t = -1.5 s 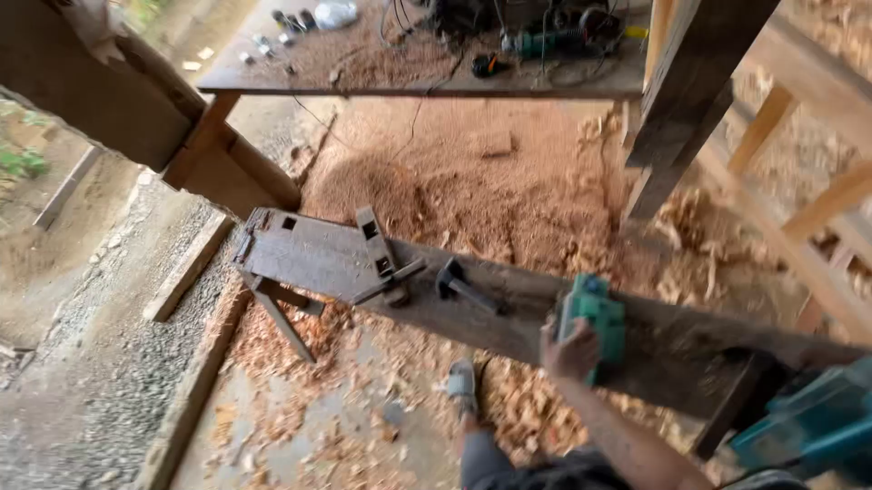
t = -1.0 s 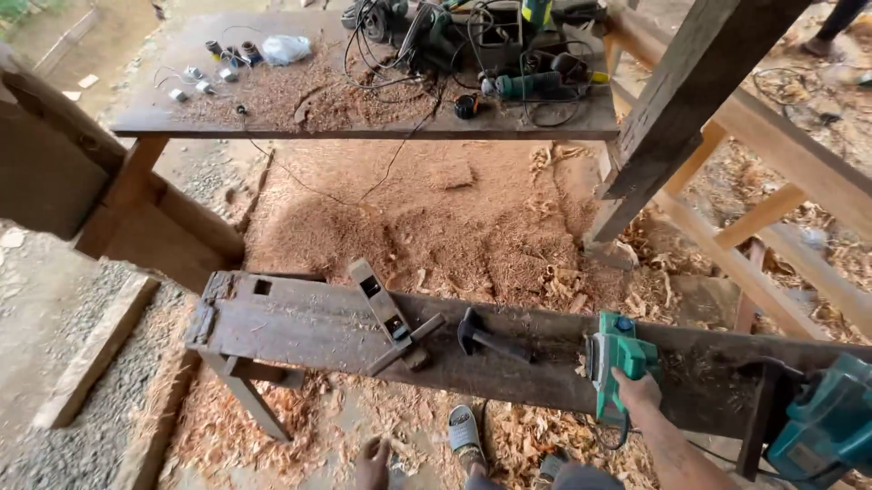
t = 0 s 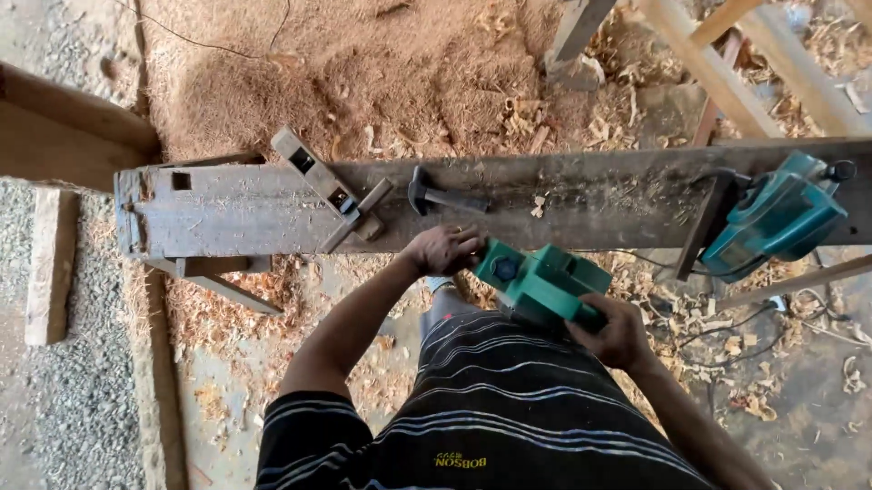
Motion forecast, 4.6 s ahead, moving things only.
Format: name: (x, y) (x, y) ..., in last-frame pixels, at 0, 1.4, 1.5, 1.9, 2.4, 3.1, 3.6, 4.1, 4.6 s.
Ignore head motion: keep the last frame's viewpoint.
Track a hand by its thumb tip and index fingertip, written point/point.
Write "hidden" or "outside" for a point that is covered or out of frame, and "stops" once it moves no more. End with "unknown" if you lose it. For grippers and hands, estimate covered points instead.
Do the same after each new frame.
left hand: (476, 267)/(479, 252) (457, 269)/(462, 254) (459, 264)/(461, 255) (461, 272)/(462, 255) (469, 247)/(462, 245) (487, 233)/(482, 227) (483, 240)/(485, 226) (478, 243)/(480, 233) (487, 228)/(478, 226)
right hand: (569, 325)/(573, 307) (566, 328)/(565, 299) (564, 330)/(564, 301) (561, 325)/(561, 300) (561, 320)/(564, 294) (566, 309)/(576, 285) stops

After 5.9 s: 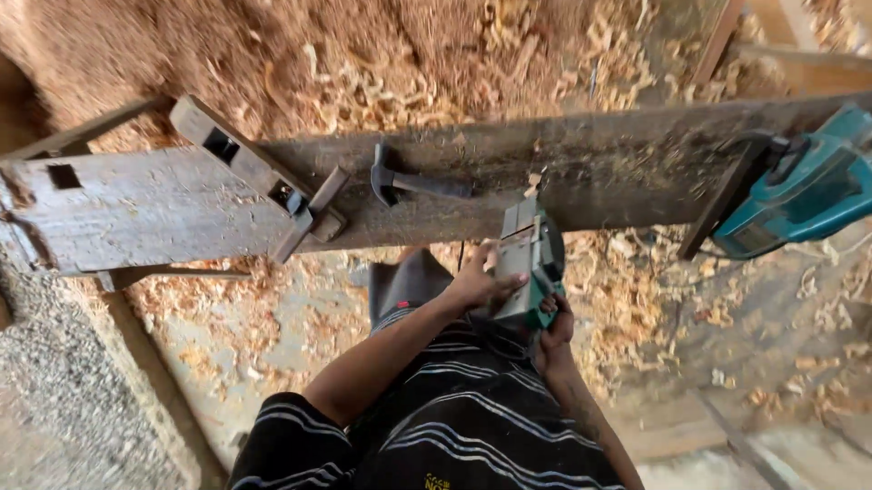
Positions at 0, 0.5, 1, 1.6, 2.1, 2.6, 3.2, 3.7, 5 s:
green electric planer: (529, 265) (521, 252) (518, 253) (532, 252) (539, 270) (538, 277) (544, 275) (545, 271) (576, 201)
left hand: (525, 277)/(486, 241) (532, 262)/(508, 224) (530, 259)/(504, 226) (536, 259)/(518, 221) (528, 263)/(518, 218) (527, 267)/(520, 223) (532, 266)/(521, 223) (502, 229)/(493, 205) (454, 215)/(445, 174)
right hand: (557, 291)/(557, 301) (554, 291)/(535, 280) (551, 293)/(541, 290) (548, 285)/(541, 288) (533, 277)/(523, 281) (533, 275)/(524, 278) (538, 276)/(528, 283) (546, 267)/(539, 272) (569, 222)/(574, 213)

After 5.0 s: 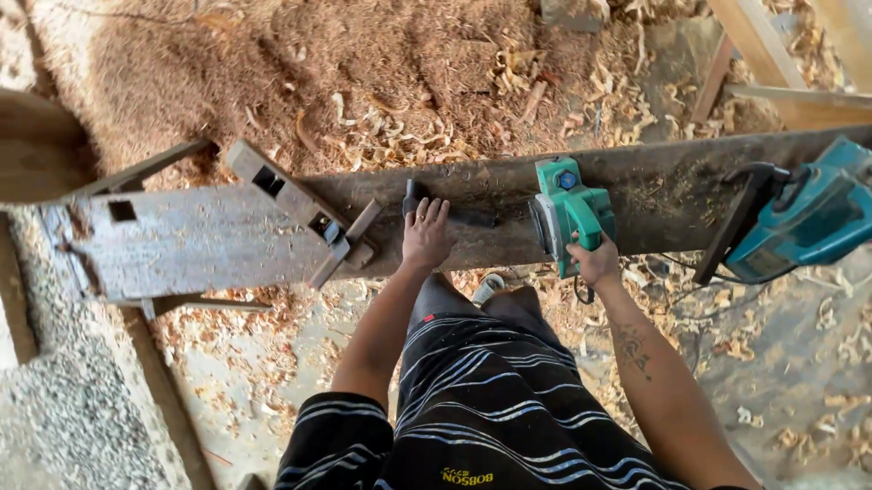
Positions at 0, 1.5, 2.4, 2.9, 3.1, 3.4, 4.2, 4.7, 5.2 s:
green electric planer: (572, 218) (600, 200) (577, 213) (638, 205) stops
claw hammer: (439, 211) (439, 211) (439, 211) (453, 210) (525, 300) (714, 298) outside outside hidden
wooden hand plane with crossbar: (300, 206) (300, 206) (318, 234) (325, 235) (433, 220) (569, 200) outside outside hidden
left hand: (455, 237)/(445, 197) (533, 163)/(508, 145) (395, 275)/(340, 244) (404, 265)/(369, 229) unknown
right hand: (568, 242)/(573, 233) (596, 221)/(601, 215) (536, 234)/(564, 218) (463, 230)/(468, 208) (525, 322)/(534, 299) (689, 321)/(676, 311) (808, 324)/(813, 324) (637, 395)/(629, 395) (740, 315)/(729, 317)

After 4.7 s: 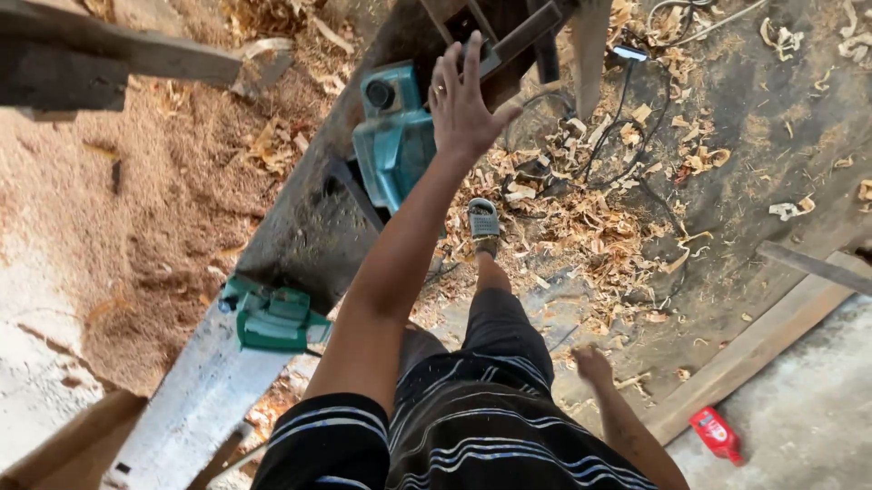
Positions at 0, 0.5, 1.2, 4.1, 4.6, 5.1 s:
wooden planer fence with metal rod: hidden hidden hidden outside (54, 327) (120, 353)
left hand: (518, 116)/(477, 41) (407, 384)/(383, 363) (397, 488)/(379, 478) outside (10, 331)/(26, 340) (30, 354)/(74, 352)
right hand: (573, 346)/(577, 345) (542, 247)/(549, 247) (409, 330)/(413, 319) unknown

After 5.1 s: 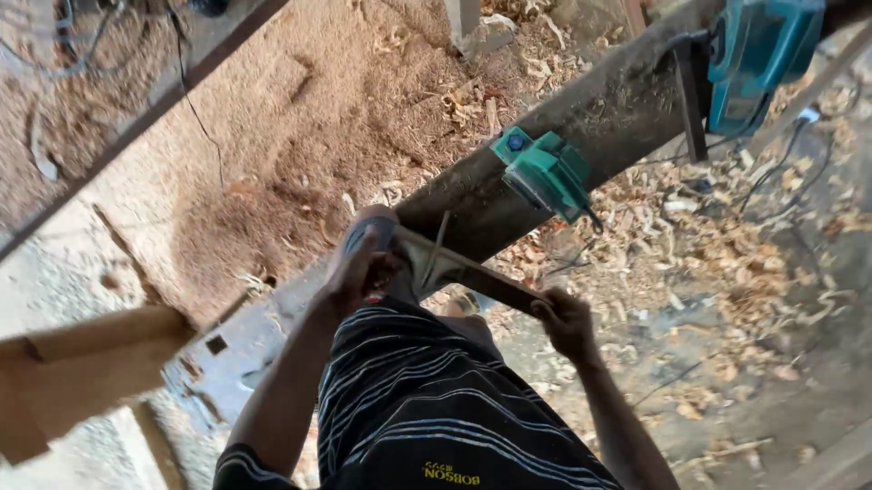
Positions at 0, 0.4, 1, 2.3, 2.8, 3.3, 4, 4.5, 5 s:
wooden planer fence with metal rod: (463, 271) (489, 263) (420, 422) outside outside (493, 457) (520, 315) (489, 324) (435, 357)
left hand: (372, 229)/(395, 249) (384, 358)/(397, 350) (445, 484)/(433, 450) outside outside (530, 486)/(504, 449) (488, 381)/(490, 361) (459, 348)/(463, 324) (420, 344)/(434, 331)
right hand: (534, 299)/(540, 302) (525, 322)/(522, 349) (484, 439)/(495, 469) (675, 460)/(664, 435) (677, 459)/(653, 428) (578, 474)/(555, 423) (544, 381)/(539, 366) (517, 381)/(529, 349) (502, 406)/(483, 369)

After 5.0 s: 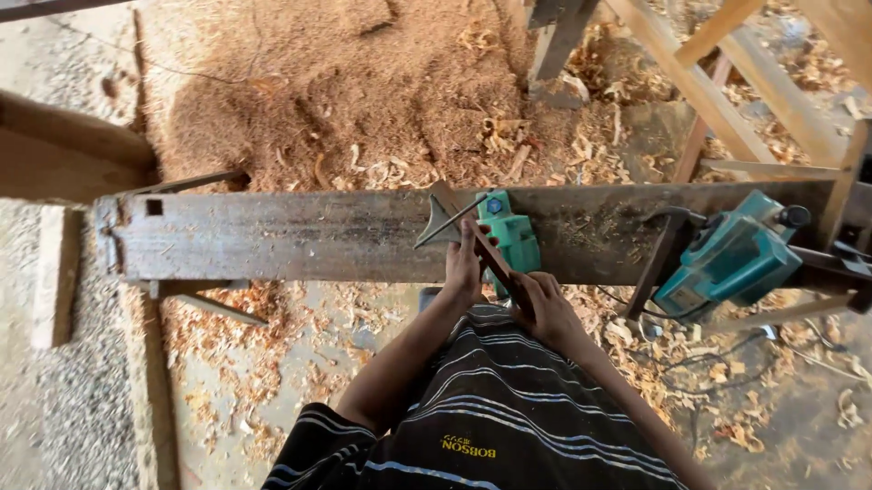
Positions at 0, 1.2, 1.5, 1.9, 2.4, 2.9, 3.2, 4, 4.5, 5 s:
green electric planer: (510, 241) (510, 241) (493, 219) (495, 230) (478, 229) (466, 237) (465, 237) (457, 232) stops
wooden planer fence with metal rod: (477, 242) (411, 254) (388, 254) (377, 223) (402, 202) (401, 196) (399, 198) (401, 200) (415, 204) (420, 201)
left hand: (470, 224)/(480, 226) (387, 245)/(421, 236) (380, 245)/(389, 243) (368, 209)/(375, 211) (401, 204)/(402, 180) (402, 209)/(395, 171) (399, 210)/(390, 173) (405, 206)/(406, 185) (417, 208)/(429, 203) (425, 206)/(433, 213)
right hand: (513, 311)/(519, 271) (512, 309)/(516, 296) (489, 254)/(515, 234) (494, 228)/(502, 226) (506, 262)/(512, 245) (496, 280)/(502, 262) (491, 280)/(498, 261) (480, 278)/(487, 260) (471, 276)/(477, 259) (469, 278)/(475, 263)

